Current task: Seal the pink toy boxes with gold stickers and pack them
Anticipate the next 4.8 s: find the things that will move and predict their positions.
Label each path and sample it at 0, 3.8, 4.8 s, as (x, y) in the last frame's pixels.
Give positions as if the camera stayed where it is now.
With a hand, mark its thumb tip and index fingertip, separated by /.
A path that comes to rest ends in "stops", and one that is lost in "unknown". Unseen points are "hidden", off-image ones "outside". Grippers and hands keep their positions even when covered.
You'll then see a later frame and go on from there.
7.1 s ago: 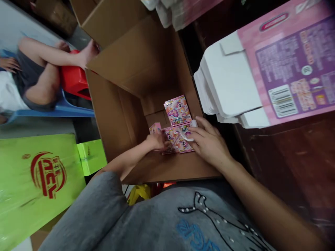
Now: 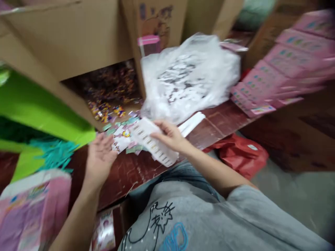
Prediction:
white sheet of gold stickers: (153, 142) hidden (139, 133)
stack of pink toy boxes: (285, 66) (82, 172) (89, 162)
left hand: (127, 143)/(115, 131) (141, 191)/(98, 186) (104, 225)/(94, 200)

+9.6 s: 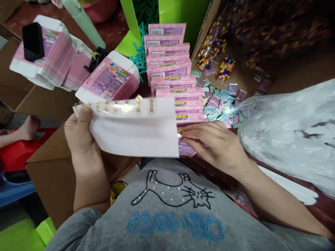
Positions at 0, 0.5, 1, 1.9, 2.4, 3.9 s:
white sheet of gold stickers: (133, 127) (147, 144) (149, 149) (156, 142) (160, 130) (170, 135)
left hand: (93, 111)/(96, 113) (123, 122)/(122, 123) (125, 125)/(124, 128) (130, 116)/(129, 119) (136, 108)/(134, 111) (142, 115)/(139, 118)
right hand: (184, 141)/(181, 137) (186, 145)/(183, 140) (180, 123)/(182, 121) (179, 107)/(179, 104) (180, 118)/(181, 119) (178, 96)/(183, 93)

